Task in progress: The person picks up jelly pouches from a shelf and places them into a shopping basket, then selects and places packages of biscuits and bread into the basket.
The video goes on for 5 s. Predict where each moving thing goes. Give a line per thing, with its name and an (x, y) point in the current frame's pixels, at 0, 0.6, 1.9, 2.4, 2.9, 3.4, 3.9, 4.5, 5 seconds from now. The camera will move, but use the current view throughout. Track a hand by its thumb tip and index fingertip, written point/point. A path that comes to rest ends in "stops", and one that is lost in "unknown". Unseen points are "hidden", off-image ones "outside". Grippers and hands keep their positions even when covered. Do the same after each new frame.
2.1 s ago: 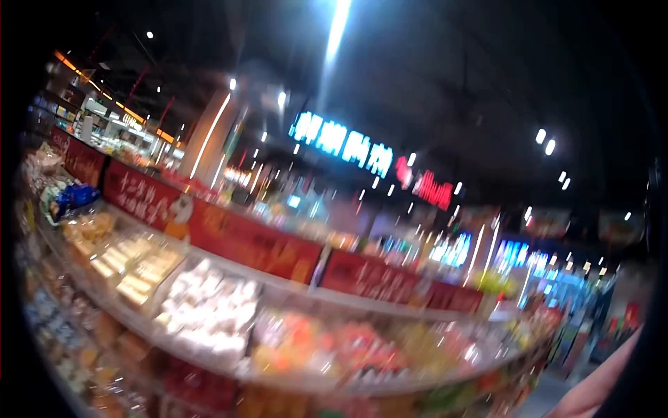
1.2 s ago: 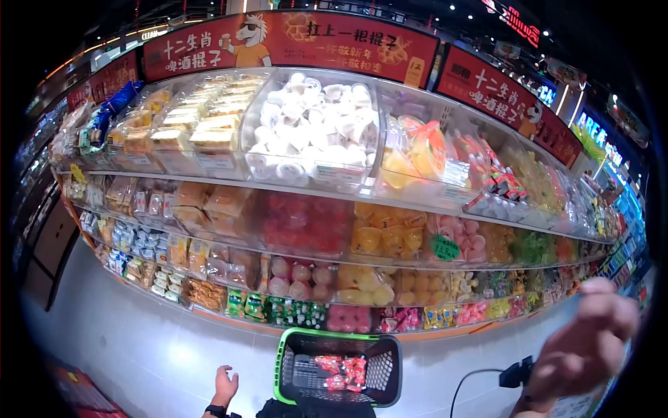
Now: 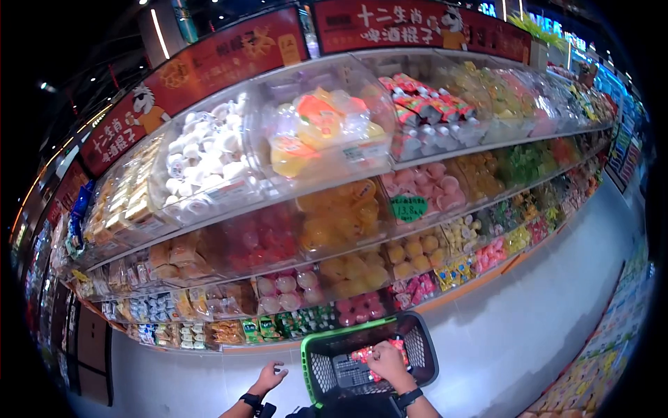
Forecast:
left hand: (287, 372)/(281, 364) (302, 372)/(298, 369) unknown
right hand: (370, 357)/(375, 357) (410, 355)/(417, 355) (410, 323)/(413, 322) (409, 328)/(414, 326) (404, 326)/(410, 326) (403, 327)/(408, 328) (401, 329)/(406, 327) (422, 339)/(426, 341) (428, 348)/(430, 350)

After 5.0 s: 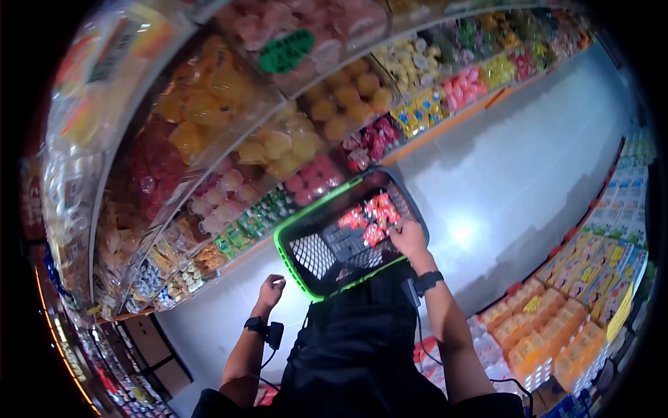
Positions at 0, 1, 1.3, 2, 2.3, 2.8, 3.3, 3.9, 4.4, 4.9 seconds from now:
red spouted jelly pouch: hidden (350, 216) (348, 218) (344, 230) (354, 227) (346, 237) (110, 100) hidden hidden hidden
bunch of red jelly pouches: hidden (359, 217) (356, 218) (363, 224) (369, 220) (391, 213) outside hidden hidden hidden
left hand: (283, 280)/(280, 277) (352, 227)/(342, 214) (350, 222)/(343, 214) (347, 231)/(344, 227) (364, 231)/(358, 213) (352, 251)/(349, 224) (91, 121)/(90, 75) unknown
right hand: (393, 228)/(397, 229) (361, 219)/(365, 212) (353, 224)/(364, 216) (357, 226)/(359, 232) (372, 215)/(369, 217) (392, 238)/(379, 202) outside unknown

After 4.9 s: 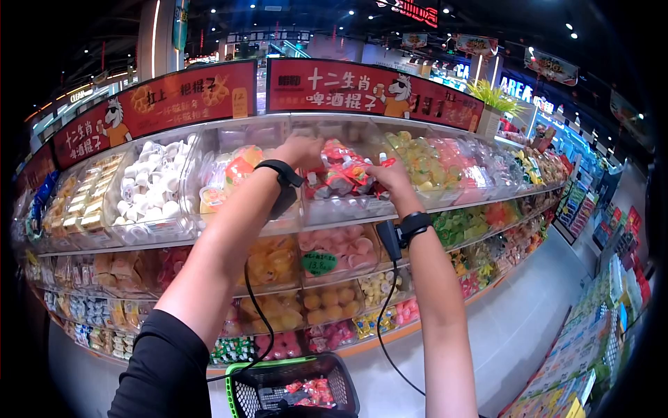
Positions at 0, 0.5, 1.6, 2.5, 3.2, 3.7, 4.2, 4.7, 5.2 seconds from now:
bunch of red jelly pouches: (383, 170) (377, 154) (385, 156) (380, 154) (381, 167) (369, 176) (378, 179) (380, 164) hidden
left hand: (317, 157)/(322, 149) (321, 159)/(314, 155) (333, 174)/(318, 156) (336, 170)/(319, 151) (333, 168)/(315, 153) (326, 157)/(318, 146) (323, 157)/(316, 145) (316, 193)/(314, 156) (318, 189)/(312, 150)
right hand: (368, 168)/(374, 163) (362, 151)/(365, 153) (382, 158)/(386, 151) (380, 154)/(386, 145) (373, 169)/(382, 168) (372, 183)/(373, 171) (381, 184)/(387, 169) (387, 165)/(383, 169) (379, 179)/(385, 176)

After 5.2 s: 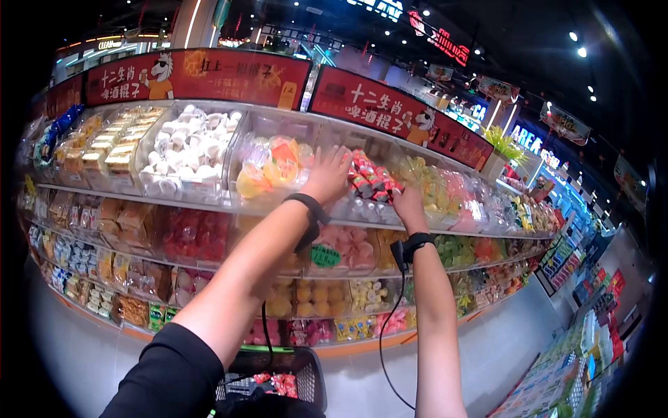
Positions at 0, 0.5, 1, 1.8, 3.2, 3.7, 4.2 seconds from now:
bunch of red jelly pouches: hidden hidden (266, 366) (271, 381) (255, 372) (250, 365) (277, 315)
left hand: (348, 188)/(351, 154) (287, 342)/(295, 323) (246, 388)/(241, 377) (258, 383)/(253, 376) (245, 369)/(243, 367) (228, 351)/(224, 344) (261, 313)/(246, 313)
right hand: (397, 192)/(402, 191) (306, 321)/(306, 314) (279, 383)/(282, 379) (276, 381)/(269, 377) (257, 362)/(254, 368) (256, 358)/(256, 355) (279, 311)/(281, 307)

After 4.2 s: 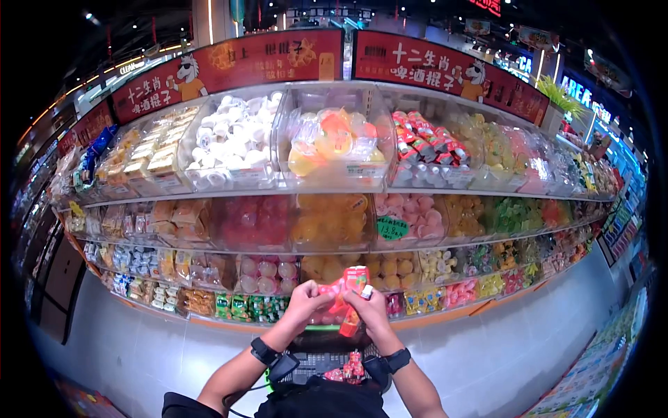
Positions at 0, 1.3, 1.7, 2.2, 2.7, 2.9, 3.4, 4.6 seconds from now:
bunch of red jelly pouches: (345, 296) (407, 109) (426, 105) (432, 119) (443, 129) (448, 134) (432, 132) hidden
left hand: (328, 295)/(313, 297) (403, 122)/(396, 115) (401, 126)/(396, 123) (403, 128)/(397, 123) (410, 132)/(403, 127) (414, 126)/(408, 119) (405, 131)/(395, 123) (297, 356)/(297, 352)
right hand: (347, 293)/(349, 287) (403, 105)/(408, 108) (423, 93)/(425, 97) (411, 115)/(412, 120) (418, 127)/(426, 123) (428, 138)/(432, 130) (425, 125)/(420, 126) (344, 344)/(342, 340)

